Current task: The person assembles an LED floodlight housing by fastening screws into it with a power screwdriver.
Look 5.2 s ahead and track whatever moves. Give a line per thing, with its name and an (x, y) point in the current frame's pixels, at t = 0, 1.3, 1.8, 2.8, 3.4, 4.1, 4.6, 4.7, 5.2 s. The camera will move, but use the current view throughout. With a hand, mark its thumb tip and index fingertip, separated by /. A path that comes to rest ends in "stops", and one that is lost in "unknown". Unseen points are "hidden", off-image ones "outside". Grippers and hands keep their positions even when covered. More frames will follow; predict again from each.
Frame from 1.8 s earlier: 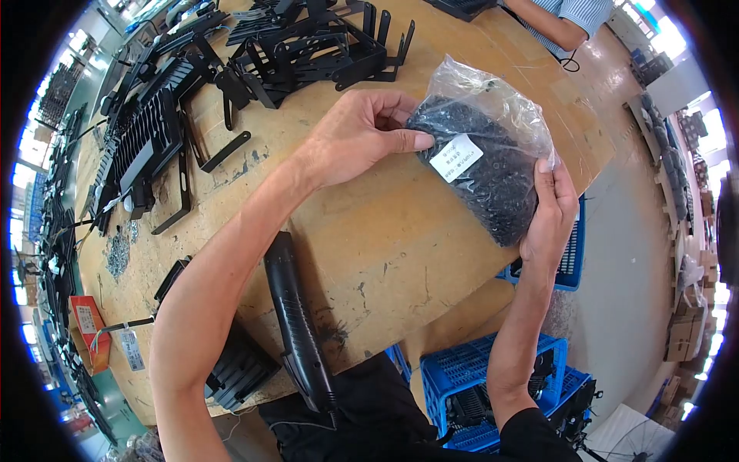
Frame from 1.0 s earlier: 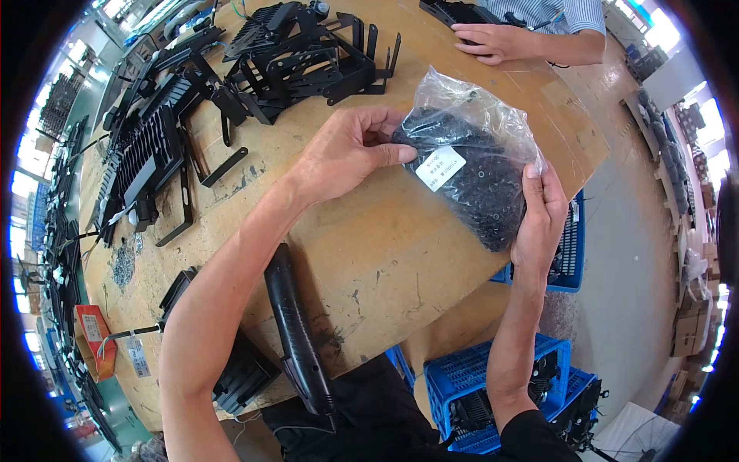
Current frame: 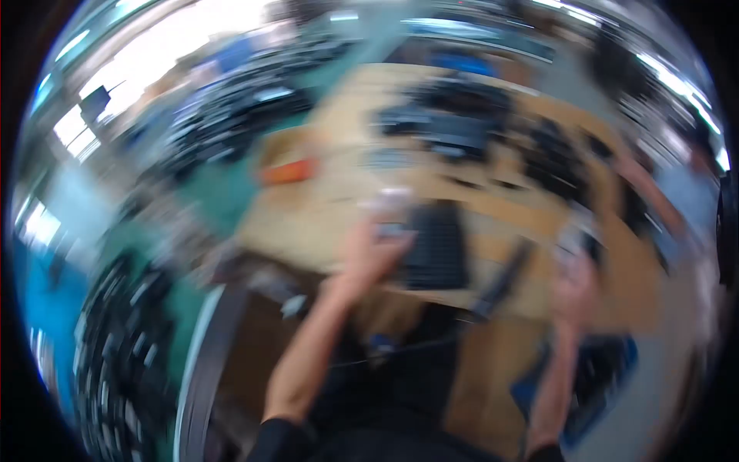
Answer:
clear plastic bag of black screws: (578, 240) hidden (576, 249) (580, 240) (586, 232) (582, 234) (582, 233) (585, 239) (589, 255)
black ribbed floodlight housing: (435, 245) (117, 386) (136, 380) hidden hidden hidden hidden hidden hidden
black ribbed floodlight housing: (400, 120) (400, 120) (400, 120) (408, 114) (422, 88) (527, 123) (513, 118) stops
left hand: (403, 233)/(389, 224) (112, 415)/(113, 415) (134, 404)/(138, 411) (401, 116)/(399, 113) (417, 46)/(407, 55) (522, 110)/(516, 116) (511, 165)/(513, 160) (534, 174)/(536, 171) (598, 212)/(611, 211)
right hand: (563, 261)/(575, 249) (556, 243)/(579, 233) (573, 254)/(606, 247) (575, 252)/(602, 244) (575, 244)/(601, 240) (578, 246)/(598, 239) (579, 252)/(589, 246) (582, 260)/(594, 253) (589, 278)/(596, 266)

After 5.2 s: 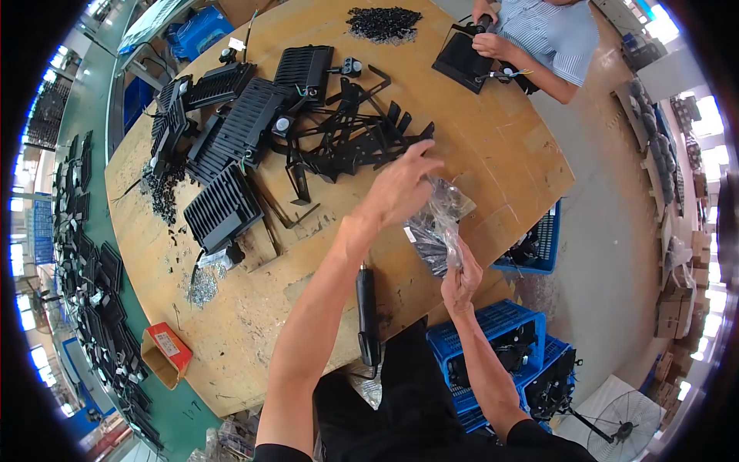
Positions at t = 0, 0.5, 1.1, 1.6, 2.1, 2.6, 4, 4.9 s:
clear plastic bag of black screws: (436, 225) (433, 231) (198, 358) (144, 312) (155, 237) (176, 211) (179, 225) (174, 221)
black ribbed floodlight housing: (222, 208) (222, 208) (222, 208) (222, 208) (222, 208) (241, 197) (231, 219) (231, 219)
left hand: (418, 185)/(438, 160) (392, 214)/(397, 203) (199, 367)/(189, 362) (141, 315)/(149, 290) (146, 226)/(149, 221) (159, 195)/(146, 197) (178, 238)/(177, 240) (170, 241)/(157, 252)
right hand: (450, 253)/(451, 236) (468, 242)/(467, 229) (217, 361)/(204, 359) (146, 327)/(126, 320) (155, 237)/(155, 227) (188, 216)/(190, 211) (157, 197)/(159, 192) (185, 190)/(176, 173)

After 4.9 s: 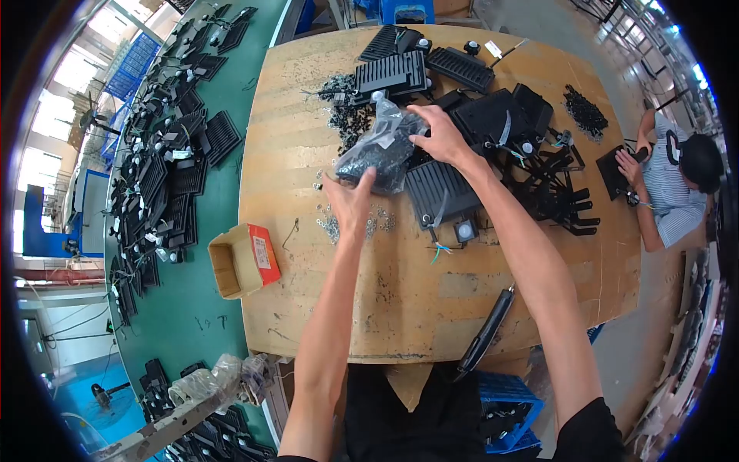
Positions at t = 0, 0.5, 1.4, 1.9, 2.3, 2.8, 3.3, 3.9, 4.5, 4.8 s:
clear plastic bag of black screws: (380, 150) (380, 132) (395, 147) (415, 128) (401, 150) (387, 147) (401, 140) (398, 119) (374, 127) (369, 134)
left hand: (366, 165)/(330, 162) (371, 144)/(368, 141) (366, 143)/(371, 147) (401, 150)/(400, 136) (397, 180)/(394, 175) (353, 144)/(355, 145) (385, 162)/(378, 163) (368, 111)/(361, 112) (346, 122)/(350, 129) (332, 140)/(352, 144)
right hand: (411, 134)/(409, 112) (399, 111)/(402, 109) (399, 127)/(409, 89) (404, 105)/(414, 99) (410, 115)/(412, 109) (397, 96)/(405, 99) (408, 121)/(412, 116) (397, 115)/(401, 112) (372, 118)/(394, 115) (367, 127)/(385, 117)

